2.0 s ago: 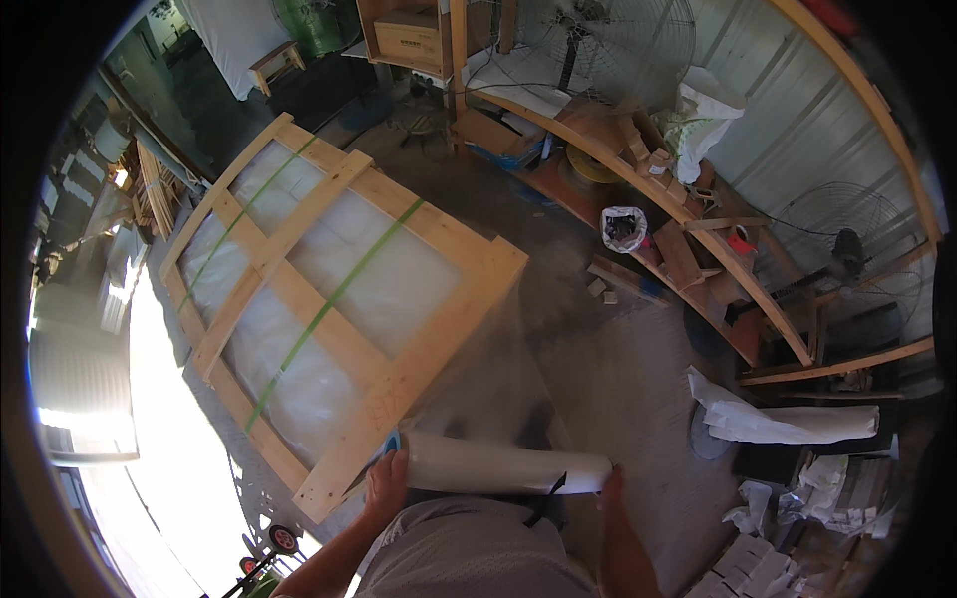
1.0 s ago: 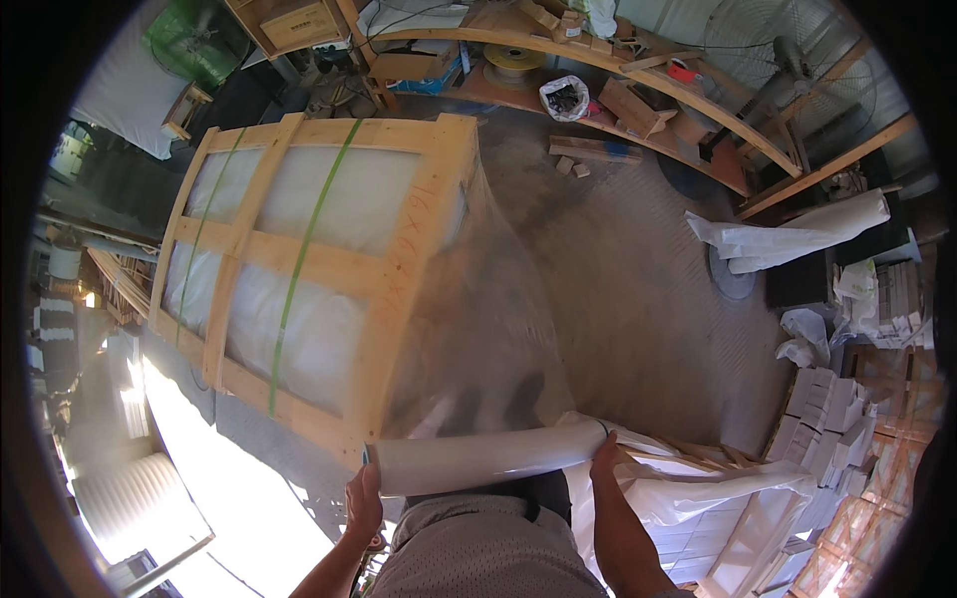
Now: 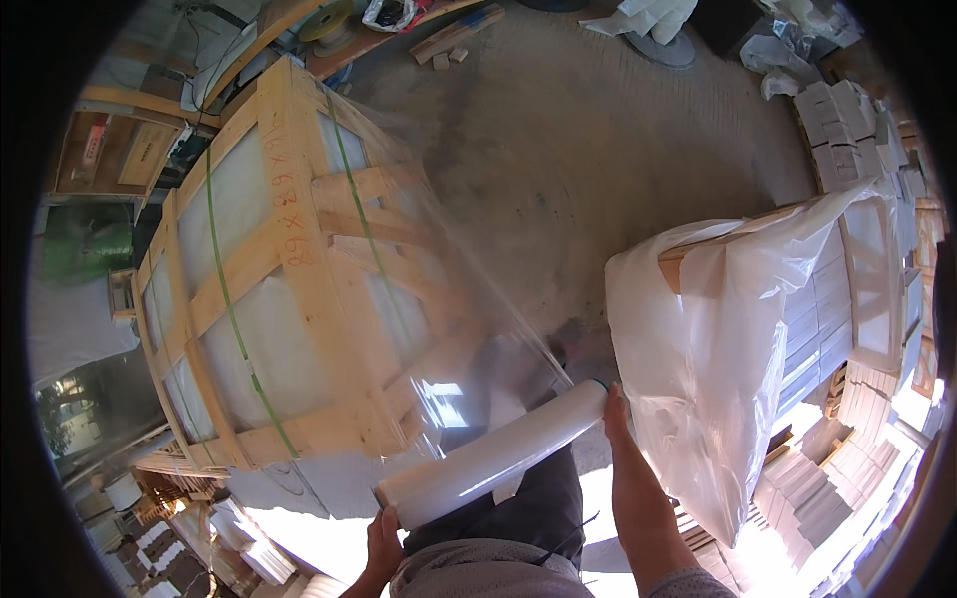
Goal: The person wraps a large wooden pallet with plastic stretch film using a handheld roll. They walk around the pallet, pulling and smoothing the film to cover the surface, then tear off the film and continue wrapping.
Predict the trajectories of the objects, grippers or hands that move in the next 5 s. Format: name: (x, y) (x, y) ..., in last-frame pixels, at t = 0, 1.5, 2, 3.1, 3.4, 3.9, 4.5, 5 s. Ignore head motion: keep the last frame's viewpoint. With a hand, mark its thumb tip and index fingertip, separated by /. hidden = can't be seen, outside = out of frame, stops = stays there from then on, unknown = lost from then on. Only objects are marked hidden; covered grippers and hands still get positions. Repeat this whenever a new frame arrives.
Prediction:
roll of clear stretch film with blue end caps: (498, 457) (373, 530) (324, 523) (237, 479) (223, 455) (209, 411) (183, 395) (169, 369)
left hand: (388, 510)/(402, 514) (278, 522)/(287, 520) (242, 507)/(248, 502) (184, 454)/(184, 453) (176, 430)/(178, 423) (166, 406)/(169, 397) (150, 378)/(150, 371) (140, 349)/(143, 340)
right hand: (611, 382)/(602, 398) (492, 553)/(492, 541) (425, 564)/(428, 551) (303, 515)/(293, 504) (276, 493)/(270, 480) (256, 443)/(255, 431) (218, 436)/(219, 425) (191, 419)/(196, 409)

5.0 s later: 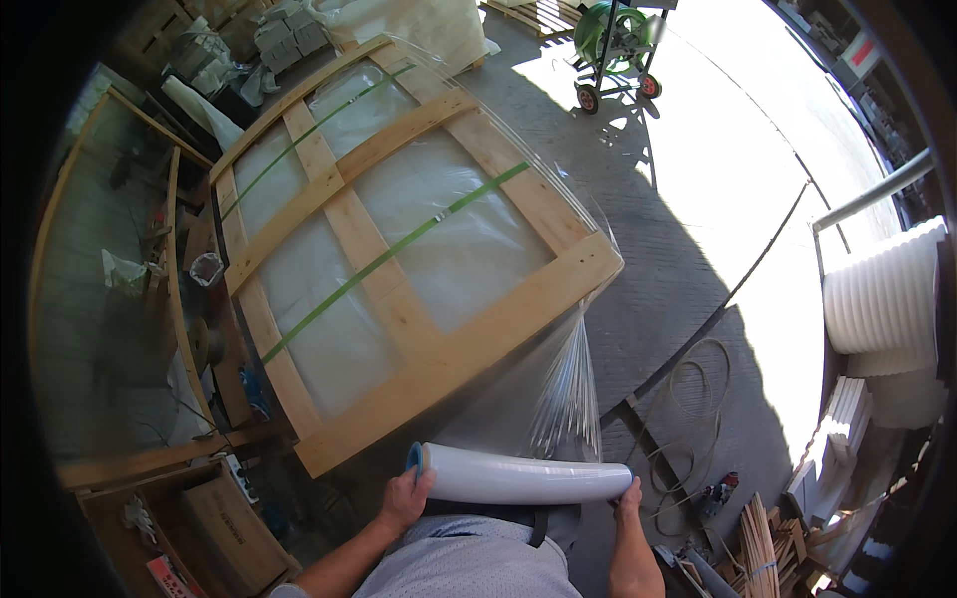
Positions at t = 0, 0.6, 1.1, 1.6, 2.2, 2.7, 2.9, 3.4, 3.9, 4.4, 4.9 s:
roll of clear stretch film with blue end caps: (522, 480) (430, 519) (364, 504) (318, 455) (291, 426) (277, 415) (267, 401) (250, 378) (221, 338) (216, 281) (213, 252)
left hand: (430, 473)/(426, 479) (340, 503)/(337, 501) (286, 488)/(284, 480) (253, 424)/(260, 417) (241, 393)/(238, 382) (238, 364)/(238, 356) (236, 346)/(235, 336) (218, 316)/(220, 306) (196, 273)/(199, 265) (205, 216)/(210, 210) (200, 191)/(204, 186)
right hand: (639, 476)/(623, 478) (542, 538)/(528, 536) (460, 532)/(447, 528) (387, 504)/(375, 498) (347, 483)/(340, 471) (316, 489)/(316, 478) (294, 488)/(296, 474) (265, 470)/(271, 460) (233, 428)/(239, 420) (210, 369)/(217, 364) (207, 338)/(215, 334)

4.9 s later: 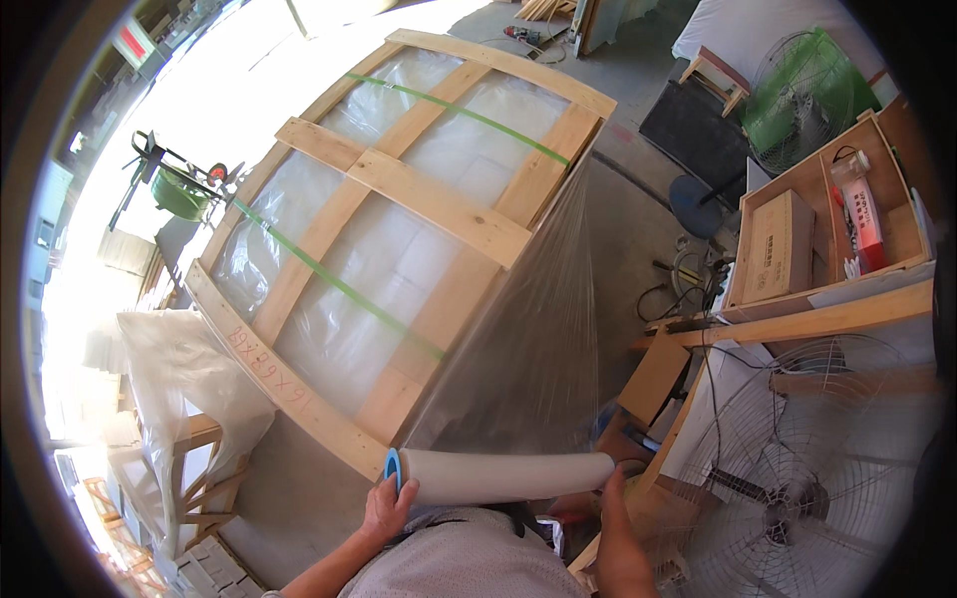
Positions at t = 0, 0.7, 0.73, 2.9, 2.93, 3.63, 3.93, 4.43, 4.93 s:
roll of clear stretch film with blue end caps: (505, 477) (411, 500) (407, 498) (245, 399) (244, 396) (214, 343) (218, 320) (218, 293) (229, 237)
left hand: (414, 484)/(405, 492) (333, 512)/(335, 483) (326, 507)/(329, 479) (201, 344)/(207, 335) (200, 340)/(206, 332) (171, 305)/(180, 298) (180, 279)/(192, 273) (189, 244)/(205, 243) (191, 207)/(201, 214)
right hand: (621, 464)/(609, 465) (509, 504)/(507, 504) (501, 505)/(498, 505) (279, 489)/(287, 486) (277, 485)/(285, 483) (248, 412)/(250, 401) (247, 383)/(252, 380) (241, 337)/(245, 352) (243, 288)/(253, 284)

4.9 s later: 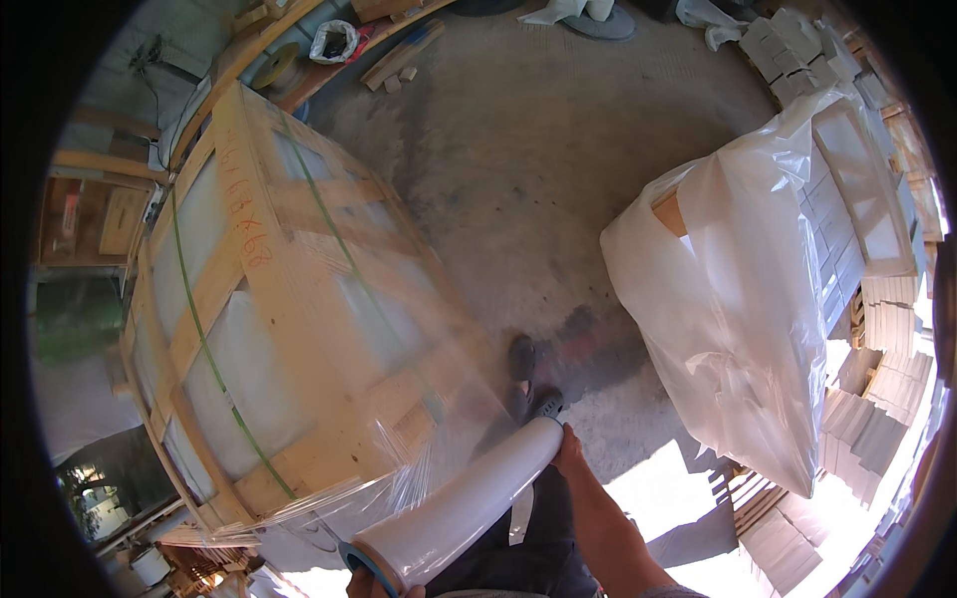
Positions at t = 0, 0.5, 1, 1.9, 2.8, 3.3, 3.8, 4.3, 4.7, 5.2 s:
roll of clear stretch film with blue end caps: (471, 501) (429, 524) (357, 537) (219, 556) (188, 566) (167, 512) (207, 465) (223, 449) stops
left hand: (414, 581)/(369, 547) (335, 581)/(326, 575) (241, 541)/(238, 535) (136, 497)/(146, 496) (120, 505)/(128, 499) (118, 439)/(126, 434) (174, 414)/(178, 404) (203, 401)/(209, 384) (215, 400)/(220, 383) (209, 395)/(215, 382)
right hand: (559, 426)/(550, 426) (559, 484)/(549, 478) (506, 558)/(497, 542) outside outside (225, 584)/(229, 571) (247, 523)/(251, 516) (270, 509)/(279, 508) (207, 436)/(211, 427) (248, 499)/(259, 495)

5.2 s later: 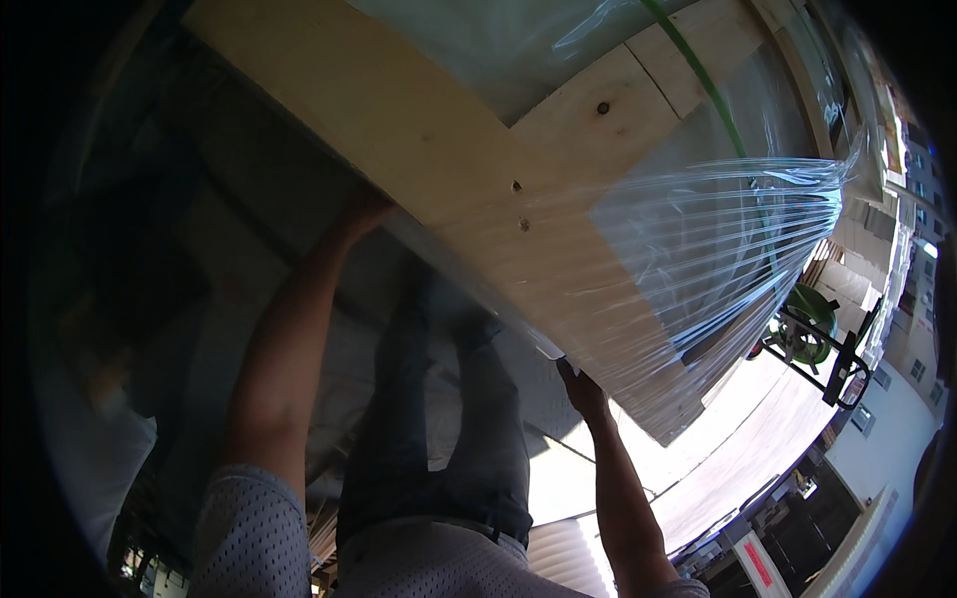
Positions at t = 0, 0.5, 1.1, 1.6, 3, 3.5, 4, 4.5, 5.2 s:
roll of clear stretch film with blue end caps: (473, 292) (467, 325) (460, 370) (565, 393) (606, 374) (729, 339) (836, 126) (839, 85) (821, 91)
left hand: (405, 192)/(397, 173) (393, 198)/(384, 180) (325, 222)/(314, 204) (337, 86)/(329, 96) (373, 93)/(355, 90) outside unknown
right hand: (561, 365)/(577, 342) (572, 359)/(566, 352) (567, 437)/(556, 429) (688, 469)/(681, 448) (709, 448)/(692, 446) (767, 444)/(745, 437) (875, 264)/(856, 255) (872, 183)/(858, 190) (712, 337)/(709, 346)

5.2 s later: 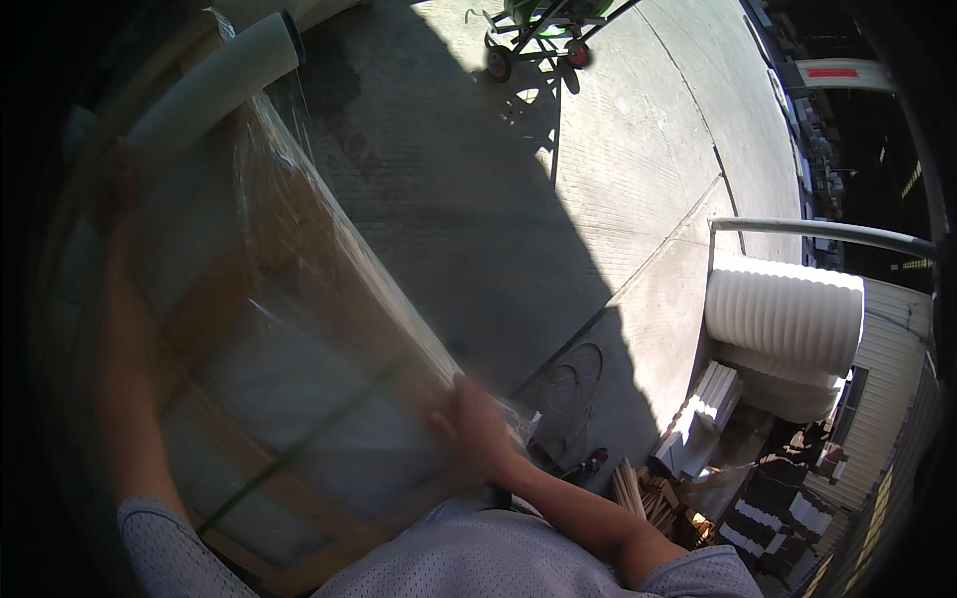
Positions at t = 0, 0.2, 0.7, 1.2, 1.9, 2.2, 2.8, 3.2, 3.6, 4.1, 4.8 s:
roll of clear stretch film with blue end caps: (194, 102) (192, 98) (190, 99) (172, 127) (155, 196) (165, 192) (171, 198) (166, 189) (155, 169) (144, 175) (155, 189)
left hand: (124, 144)/(109, 157) (118, 146)/(101, 153) (119, 147)/(109, 154) (103, 176)/(94, 189) (106, 218)/(97, 228) (120, 206)/(111, 212) (140, 205)/(125, 220) (145, 199)/(127, 207) (146, 182)/(125, 195) (143, 194)/(120, 234) (164, 217)/(186, 231)
right hand: (435, 414)/(458, 375) (517, 454)/(530, 422) (470, 377)/(464, 393) (529, 350)/(522, 349) (567, 218)/(563, 231) (525, 139)/(523, 158) (484, 51)/(488, 63) outside (248, 12)/(252, 17) (178, 39)/(190, 41) (72, 252)/(77, 273)

